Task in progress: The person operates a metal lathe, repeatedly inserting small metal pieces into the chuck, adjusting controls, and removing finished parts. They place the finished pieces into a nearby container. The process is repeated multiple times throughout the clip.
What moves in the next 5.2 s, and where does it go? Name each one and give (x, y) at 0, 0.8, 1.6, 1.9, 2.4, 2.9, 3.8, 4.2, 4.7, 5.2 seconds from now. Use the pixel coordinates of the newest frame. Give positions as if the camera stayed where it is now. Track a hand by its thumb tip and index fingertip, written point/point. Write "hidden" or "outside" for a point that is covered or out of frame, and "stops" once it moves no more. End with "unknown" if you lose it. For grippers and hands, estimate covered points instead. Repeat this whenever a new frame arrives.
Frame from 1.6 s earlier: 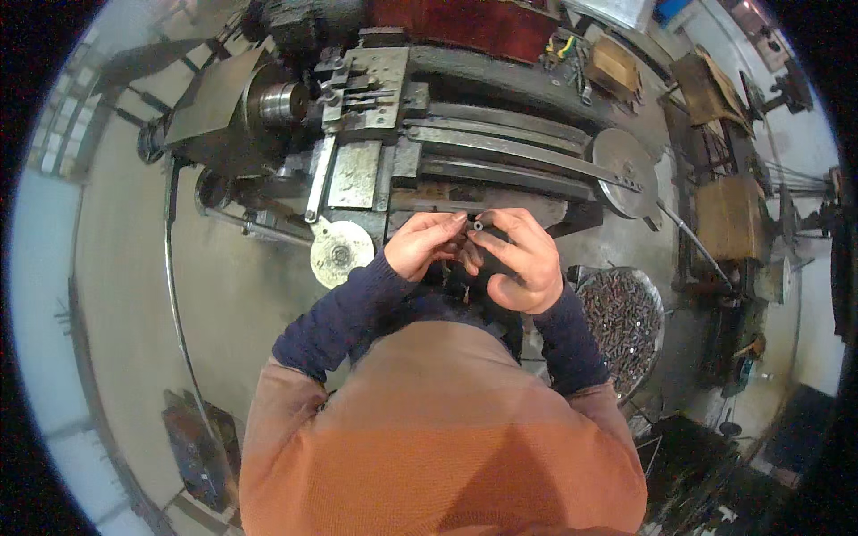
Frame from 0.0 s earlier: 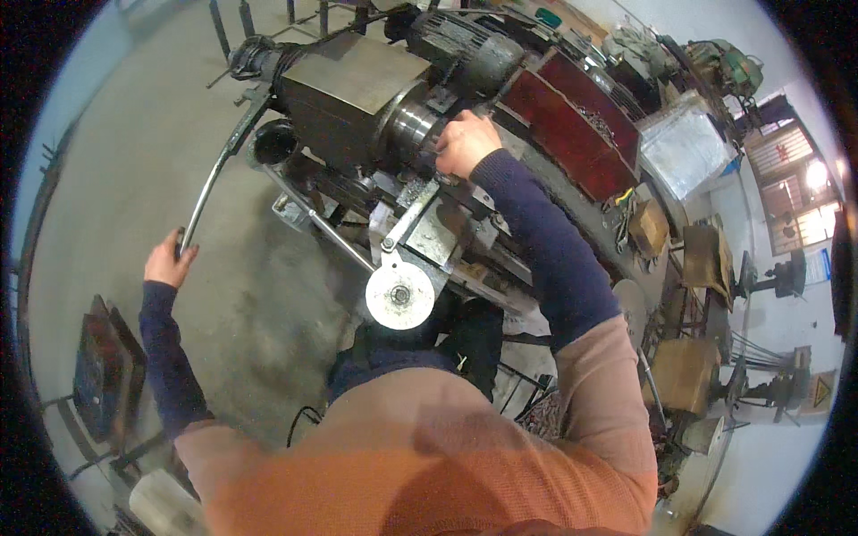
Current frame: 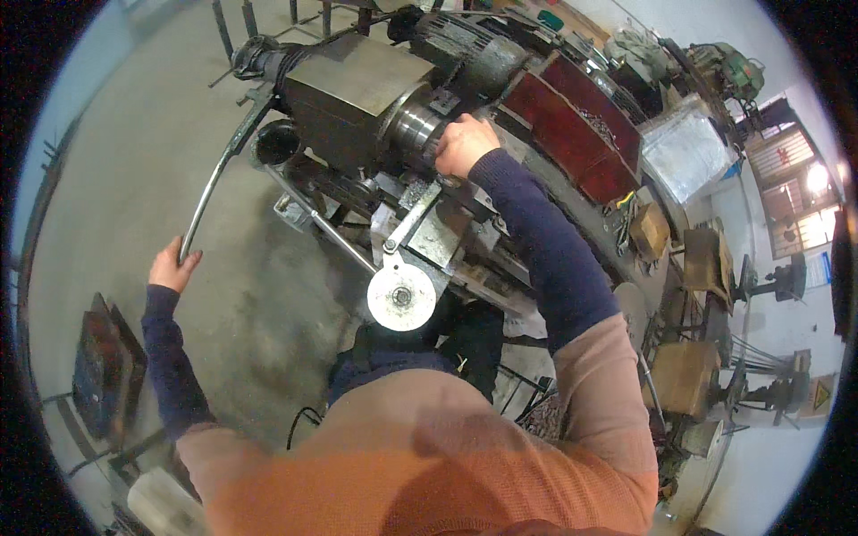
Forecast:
long steel collet lever: (204, 200) (180, 200) (167, 191) stops
steel feed lever with pale disc: (351, 253) (351, 253) (351, 253) (351, 253) (346, 244) (345, 250) (340, 247) (325, 273) (324, 288) (324, 286)
steel feed lever with large grey disc: (645, 366) (645, 366) (645, 366) (645, 366) (639, 363) (618, 371) (629, 367) (625, 369) stops
lathe carriage with tool block: (453, 214) (453, 214) (453, 214) (453, 214) (476, 175) (471, 171) (461, 166) (470, 181) stops
left hand: (195, 253)/(181, 238) (162, 248)/(159, 237) (282, 211)/(270, 202) (270, 200)/(265, 193) (269, 172)/(266, 178) (289, 175)/(284, 177) (275, 166)/(273, 172) (222, 229)/(207, 224) (210, 261)/(204, 260) (207, 262)/(200, 262)
right hand: (449, 161)/(447, 152) (448, 161)/(445, 151) (503, 190)/(501, 160) (606, 303)/(612, 288) (639, 392)/(646, 387) (603, 411)/(612, 413) (631, 390)/(636, 395) (621, 401)/(625, 408) (602, 416)/(608, 423) (611, 397)/(620, 399)

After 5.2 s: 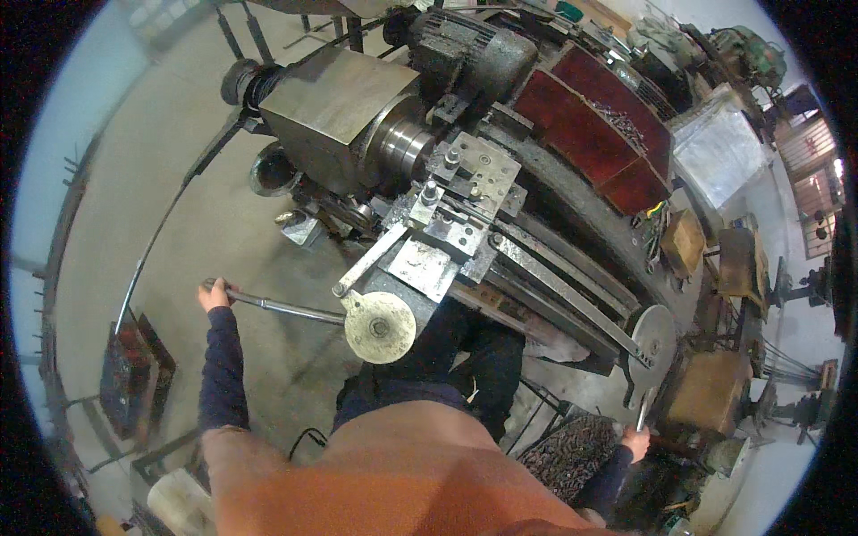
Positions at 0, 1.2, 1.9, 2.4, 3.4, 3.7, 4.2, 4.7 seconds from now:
small hollow metal sleeve: hidden hidden hidden (418, 160) (399, 218) (432, 155) (421, 157) (427, 159)
long steel collet lever: (161, 225) (161, 225) (178, 222) (175, 253) (171, 268) (177, 242) (192, 249) (158, 209)
steel feed lever with large grey disc: (645, 399) (660, 402) (660, 421) stops
left hand: (217, 279)/(211, 279) (301, 227)/(297, 214) (184, 233)/(172, 242) (211, 252)/(198, 251) (385, 217)/(385, 207) (210, 210)/(199, 194) (201, 264)/(188, 265) (151, 220)/(150, 213)
right hand: (630, 426)/(640, 428) (651, 408)/(661, 400) (430, 156)/(436, 149) (435, 173)/(420, 148) (429, 242)/(417, 223) (442, 159)/(438, 152) (428, 165)/(430, 157) (433, 164)/(435, 156)

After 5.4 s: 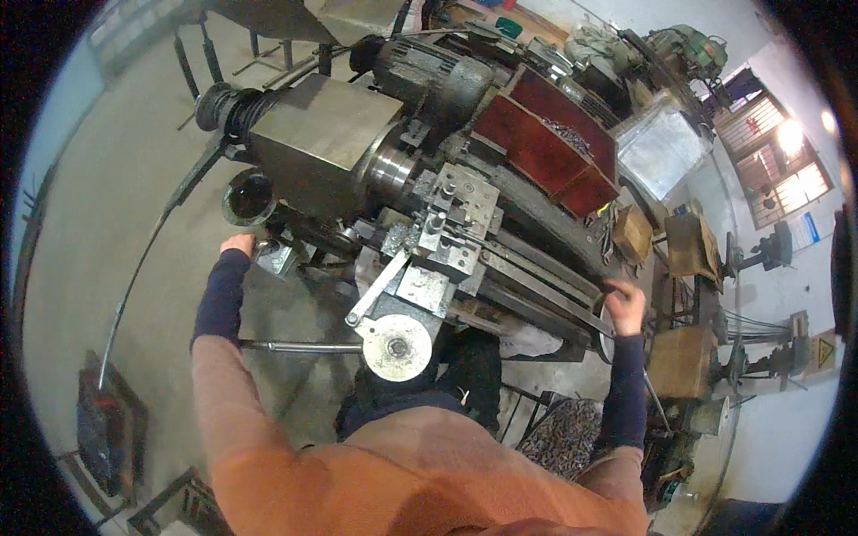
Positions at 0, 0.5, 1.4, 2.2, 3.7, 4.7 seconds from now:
steel feed lever with pale disc: (327, 348) (324, 347) (324, 342) (333, 303) (343, 300) (343, 300)
steel feed lever with large grey disc: (648, 381) (637, 365) (618, 383) (625, 372) (636, 366) (636, 366)
lathe carriage with tool block: (456, 224) (451, 225) (459, 223) (461, 207) stops
left hand: (255, 247)/(252, 240) (209, 311)/(208, 310) (195, 306)/(193, 304) (253, 225)/(244, 227) (278, 244)/(261, 239) (128, 254)/(117, 249)
right hand: (612, 298)/(610, 283) (638, 383)/(648, 377) (606, 417)/(611, 417) (620, 403)/(625, 408) (583, 416)/(594, 410) (406, 208)/(406, 191)

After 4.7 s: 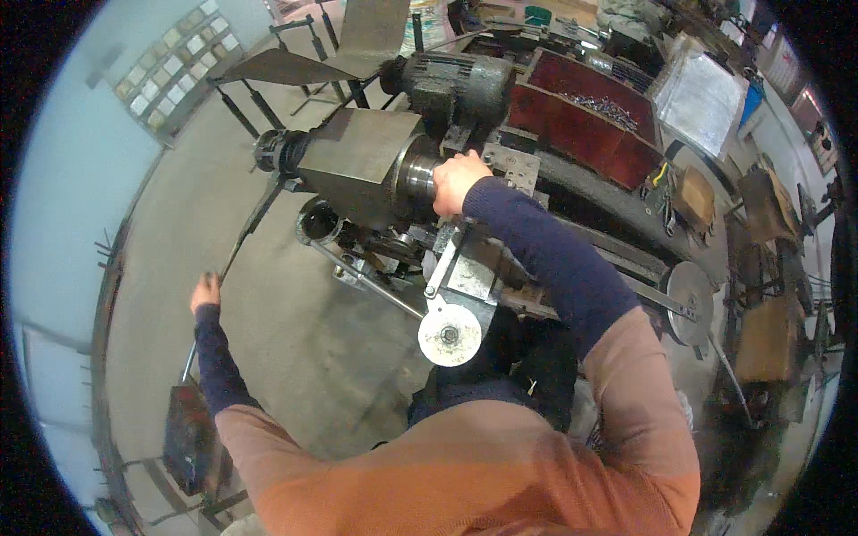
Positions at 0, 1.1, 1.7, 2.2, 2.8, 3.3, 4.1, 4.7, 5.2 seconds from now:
small hollow metal sleeve: hidden hidden hidden hidden hidden (643, 426) (652, 392) (574, 354) (564, 351)
long steel collet lever: (225, 269) (270, 268) (269, 268) (270, 271) (254, 262) (250, 265) (248, 269) (258, 316) (258, 316)
left hand: (219, 278)/(209, 275) (269, 297)/(259, 299) (267, 299)/(255, 299) (270, 297)/(257, 296) (254, 285)/(240, 282) (250, 291)/(239, 289) (251, 289)/(239, 291) (559, 352)/(550, 343) (560, 354)/(549, 351)
right hand: (449, 206)/(449, 191) (584, 325)/(577, 286) (597, 319)/(593, 285) (617, 179)/(625, 148) (682, 438)/(686, 432) (636, 431)/(646, 419) (639, 425)/(654, 400) (574, 406)/(576, 361) (572, 390)/(563, 366)

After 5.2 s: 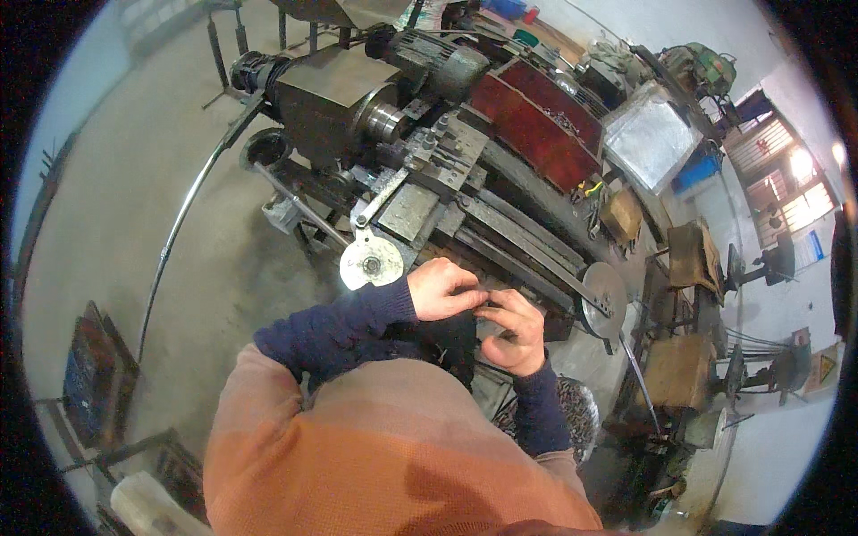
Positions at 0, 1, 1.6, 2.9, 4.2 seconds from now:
small hollow metal sleeve: (484, 295) (404, 137) (409, 143) hidden hidden
long steel collet lever: (180, 217) (185, 204) (165, 160) (172, 167) (172, 167)
lathe carriage with tool block: (445, 158) (445, 158) (445, 158) (445, 175) (421, 165)
left hand: (480, 296)/(468, 295) (187, 239)/(175, 228) (140, 192)/(141, 188) (273, 173)/(269, 180) (257, 176)/(254, 181)
right hand: (489, 336)/(483, 307) (414, 147)/(411, 140) (413, 150)/(413, 141) (620, 387)/(626, 389) (618, 378)/(625, 382)

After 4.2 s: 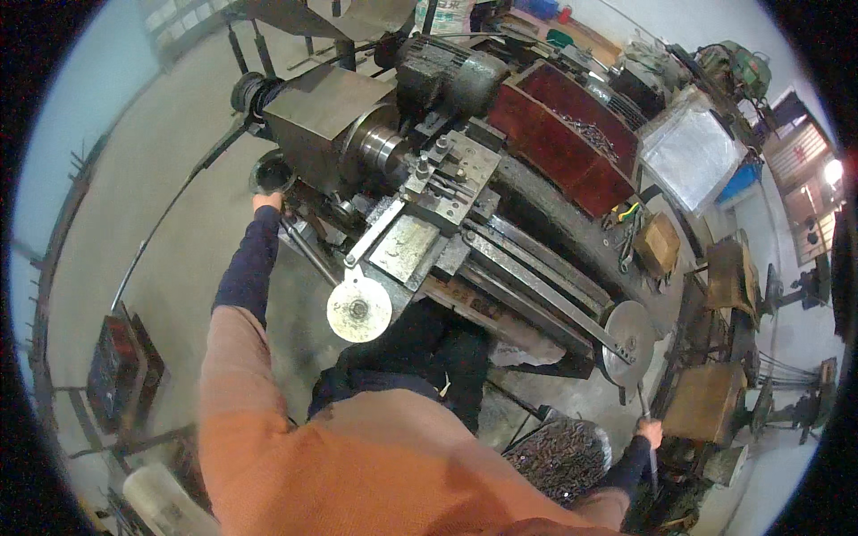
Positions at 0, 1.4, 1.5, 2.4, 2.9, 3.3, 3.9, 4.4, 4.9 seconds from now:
long steel collet lever: (161, 218) (161, 218) (161, 218) (161, 218) (161, 218) (161, 218) (182, 190) (190, 225) (147, 246)
steel feed lever with pale disc: (315, 261) (299, 292) stops
steel feed lever with large grey disc: (642, 394) (626, 401) (626, 402) (653, 398) stops
lathe carriage with tool block: (449, 184) (437, 192) (438, 193) (446, 196) (429, 194) stops
left hand: (277, 195)/(274, 199) (229, 270)/(230, 272) (229, 270)/(230, 273) (218, 256)/(208, 251) (291, 227)/(283, 221) (297, 236)/(292, 230) (181, 188)/(176, 185) (187, 248)/(180, 261) (281, 211)/(292, 215)
right hand: (641, 423)/(648, 428) (610, 455)/(616, 463) (609, 455)/(616, 463) (658, 418)/(665, 422) (590, 447)/(604, 443) (604, 429)/(612, 423) (456, 166)/(450, 148) (412, 158)/(417, 154) (413, 242)/(387, 213)

